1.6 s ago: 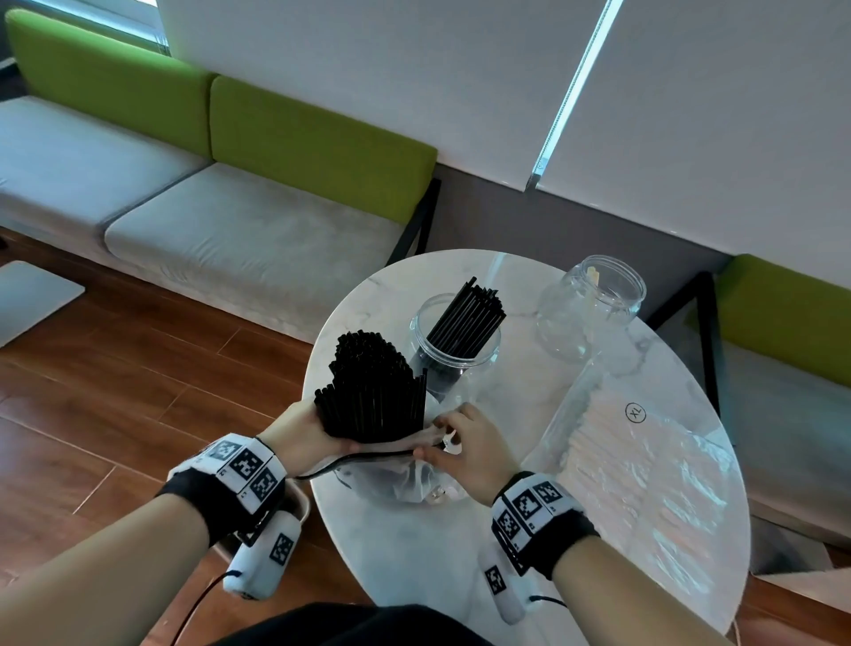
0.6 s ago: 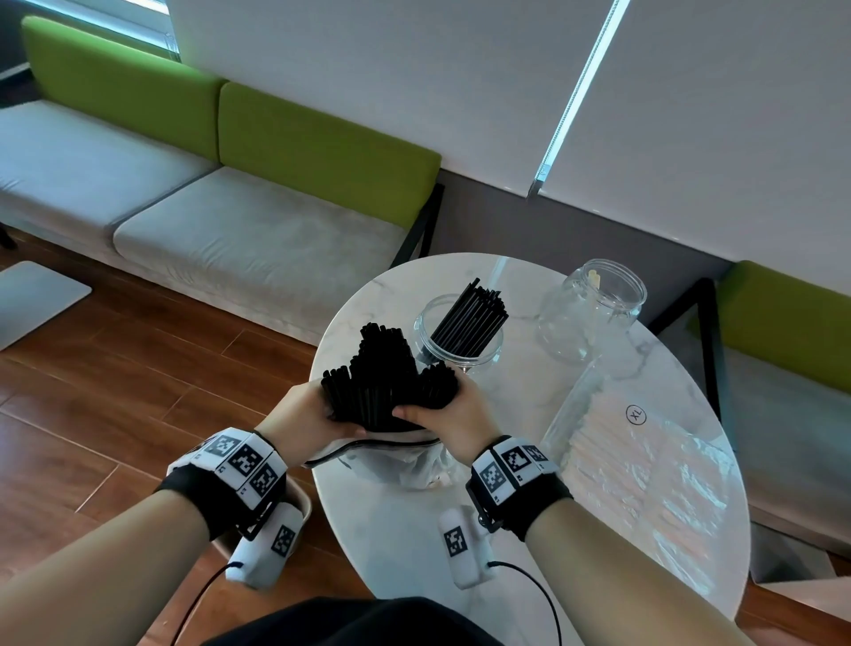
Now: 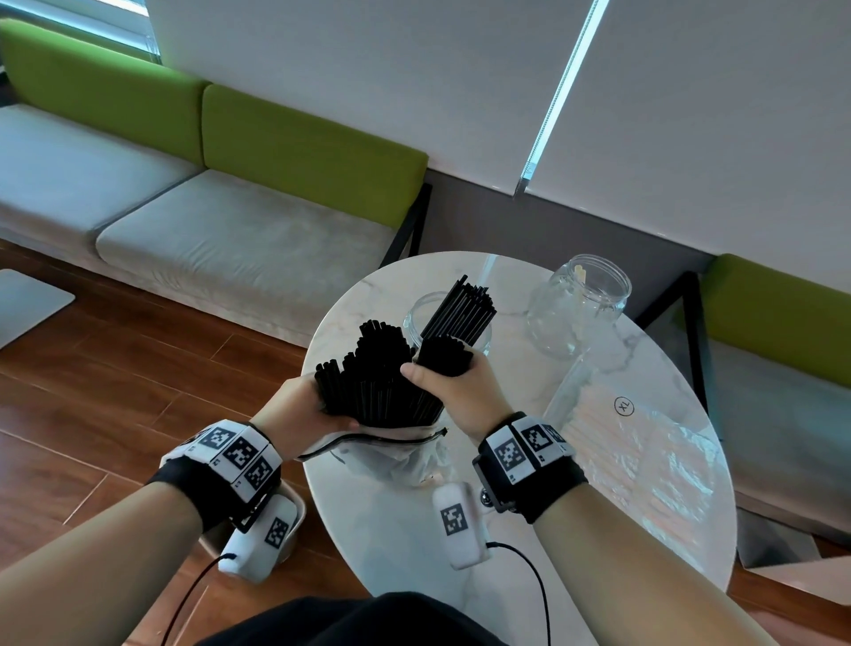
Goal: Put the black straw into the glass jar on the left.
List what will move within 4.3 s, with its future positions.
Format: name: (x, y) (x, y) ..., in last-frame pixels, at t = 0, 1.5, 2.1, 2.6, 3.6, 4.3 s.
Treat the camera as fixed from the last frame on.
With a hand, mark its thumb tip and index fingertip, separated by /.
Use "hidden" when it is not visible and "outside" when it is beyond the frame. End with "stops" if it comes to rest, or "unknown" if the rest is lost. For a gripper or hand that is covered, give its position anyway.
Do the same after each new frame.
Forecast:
bunch of black straws: (436, 373) (560, 282) (475, 314) (457, 320) (465, 315) (465, 315)
left hand: (362, 423)/(352, 396) (366, 421)/(356, 401) (361, 421)/(350, 406) (378, 417)/(346, 415) (365, 417)/(346, 403) (362, 427)/(357, 405)
right hand: (405, 369)/(415, 368) (584, 222)/(597, 227) (468, 291)/(470, 296) (446, 299)/(440, 306) (445, 325)/(461, 325) (396, 373)/(409, 352)

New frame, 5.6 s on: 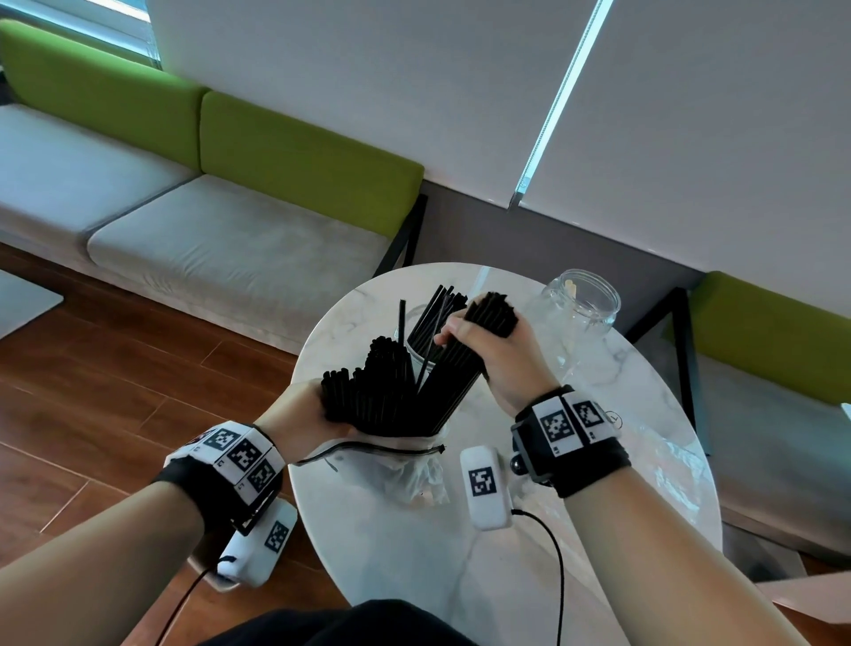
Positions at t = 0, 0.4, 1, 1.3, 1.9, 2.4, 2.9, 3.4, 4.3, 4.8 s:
bunch of black straws: (461, 360) (449, 368) (476, 356) (489, 351) (511, 298) (438, 332) (428, 328) hidden hidden hidden
left hand: (361, 424)/(352, 418) (361, 425)/(355, 412) (365, 425)/(352, 418) (363, 427)/(350, 421) (352, 429)/(342, 406) (344, 424)/(329, 413) (361, 425)/(331, 412) (351, 419)/(328, 408) (362, 421)/(333, 409) (348, 417)/(330, 401)
right hand: (448, 323)/(451, 325) (428, 340)/(436, 337) (479, 308)/(489, 303) (499, 297)/(506, 298) (550, 245)/(567, 249) (442, 280)/(444, 290) (405, 310)/(408, 296) (421, 303)/(420, 282) (423, 322)/(453, 267) (407, 301)/(426, 290)

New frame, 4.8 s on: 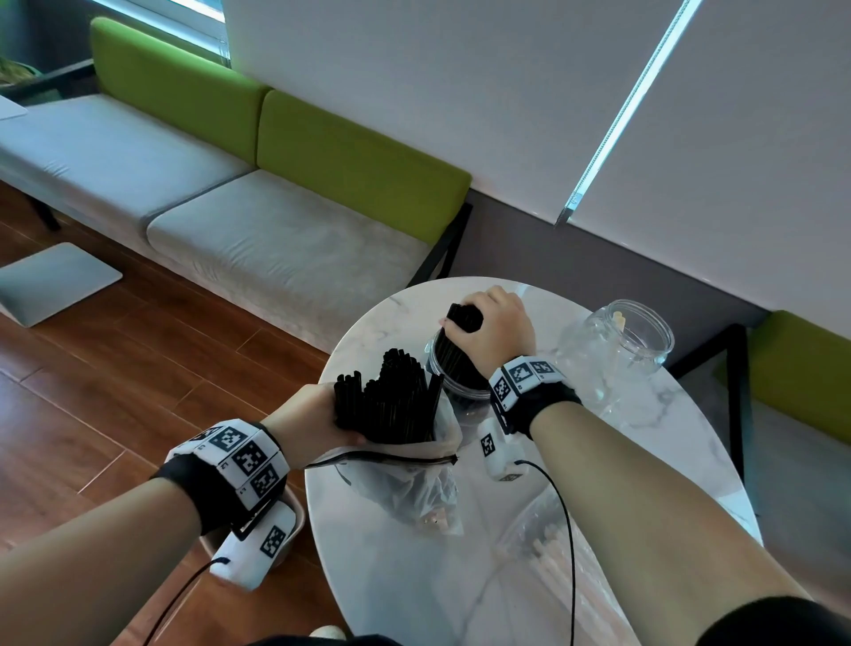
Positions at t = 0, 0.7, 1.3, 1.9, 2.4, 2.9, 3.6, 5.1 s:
clear plastic bag of black straws: (396, 461) (395, 462) (391, 469) (391, 470) (391, 469) (394, 478) (399, 502) (412, 505)
left hand: (369, 437)/(353, 420) (367, 437)/(350, 421) (365, 441)/(349, 425) (368, 443)/(348, 426) (379, 451)/(358, 429) (380, 466)/(370, 443) (389, 491)/(395, 459) (413, 512)/(412, 419)
right hand: (442, 321)/(463, 312) (464, 318)/(468, 306) (458, 329)/(475, 292) (464, 323)/(462, 310) (470, 304)/(472, 282) (389, 433)/(430, 370) (383, 477)/(448, 394) (413, 484)/(448, 447)

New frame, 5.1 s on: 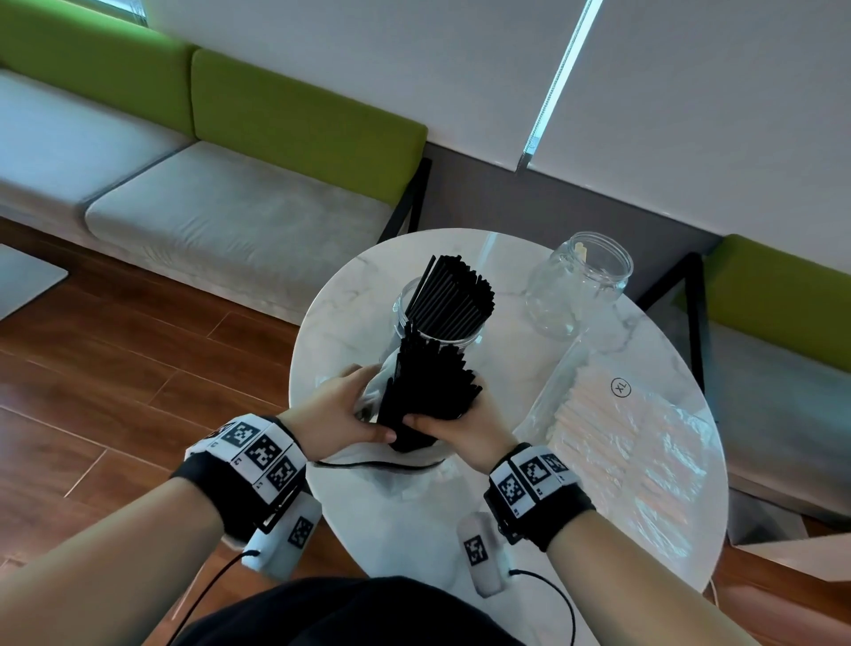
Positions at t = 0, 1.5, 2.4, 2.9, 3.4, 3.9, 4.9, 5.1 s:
bunch of black straws: (445, 386) (458, 383) (477, 365) (502, 348) (547, 281) (465, 282) (433, 299) (431, 301)
left hand: (400, 442)/(390, 363) (411, 395)/(400, 357) (408, 398)/(397, 348) (377, 439)/(389, 354) (354, 398)/(347, 405) (355, 392)/(338, 398) stops
right hand: (398, 419)/(428, 384) (441, 367)/(449, 358) (477, 325)/(469, 330) (515, 296)/(506, 294) (593, 227)/(595, 223) (455, 255)/(458, 250) (411, 285)/(409, 237) (405, 296)/(403, 269)

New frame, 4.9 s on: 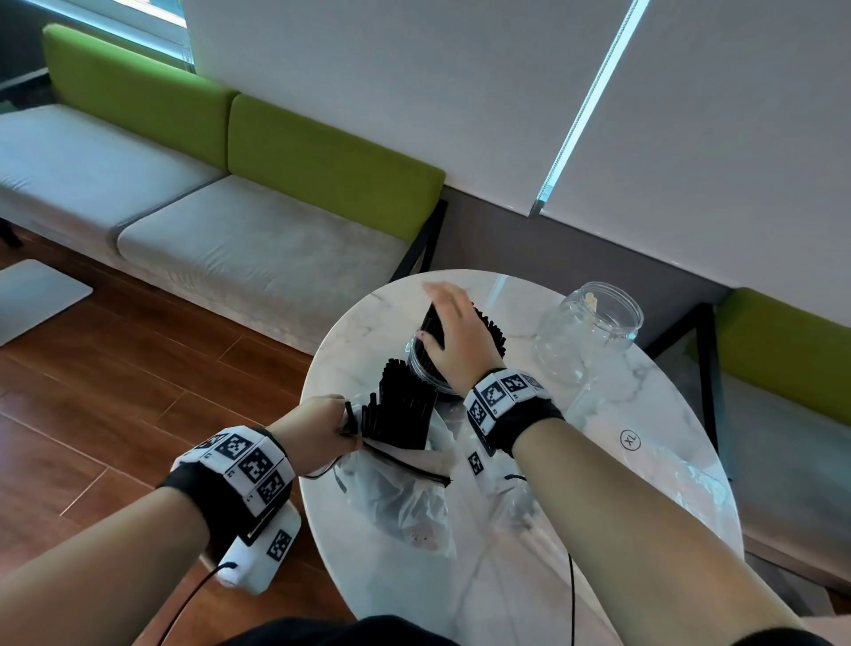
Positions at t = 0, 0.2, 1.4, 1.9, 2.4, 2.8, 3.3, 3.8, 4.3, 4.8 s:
left hand: (361, 438)/(347, 438) (360, 438)/(343, 439) (361, 433)/(350, 433) (362, 432)/(349, 434) (364, 428)/(353, 421) (364, 427)/(353, 422) (361, 428)/(354, 420) (353, 432)/(343, 434) (355, 429)/(348, 422) (355, 428)/(351, 418)
right hand: (424, 330)/(425, 284) (418, 339)/(418, 313) (416, 330)/(429, 294) (436, 321)/(425, 305) (432, 310)/(423, 290) (429, 316)/(438, 312) (443, 297)/(453, 275) (455, 390)/(447, 381) (472, 366)/(508, 331) (426, 347)/(440, 315)

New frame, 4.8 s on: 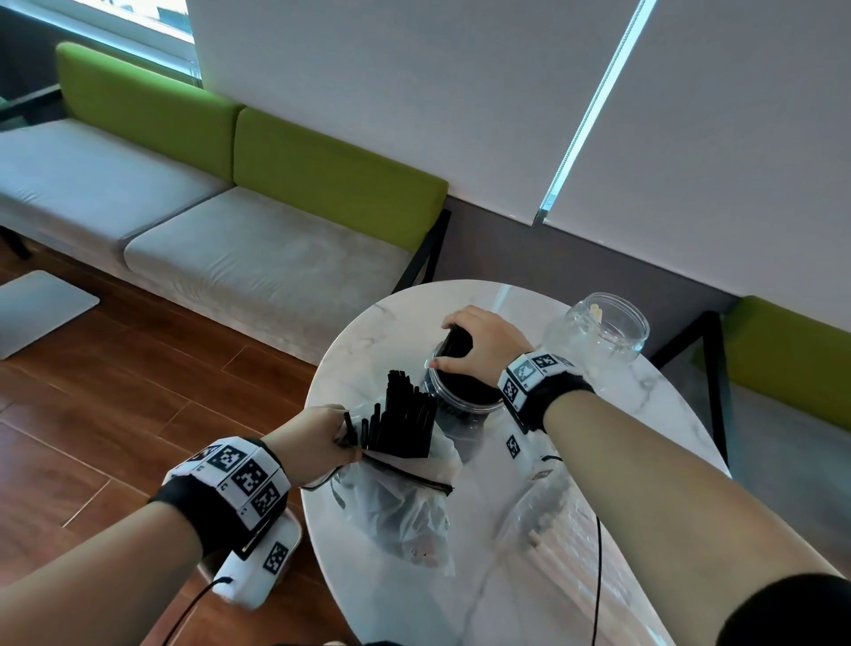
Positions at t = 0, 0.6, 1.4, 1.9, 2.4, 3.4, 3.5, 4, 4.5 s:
right hand: (429, 361)/(443, 329) (437, 359)/(462, 337) (462, 317)/(483, 332) (467, 382)/(499, 319) (435, 342)/(459, 317) (437, 336)/(458, 326) (441, 327)/(464, 318) (439, 333)/(450, 313) (447, 401)/(449, 403)

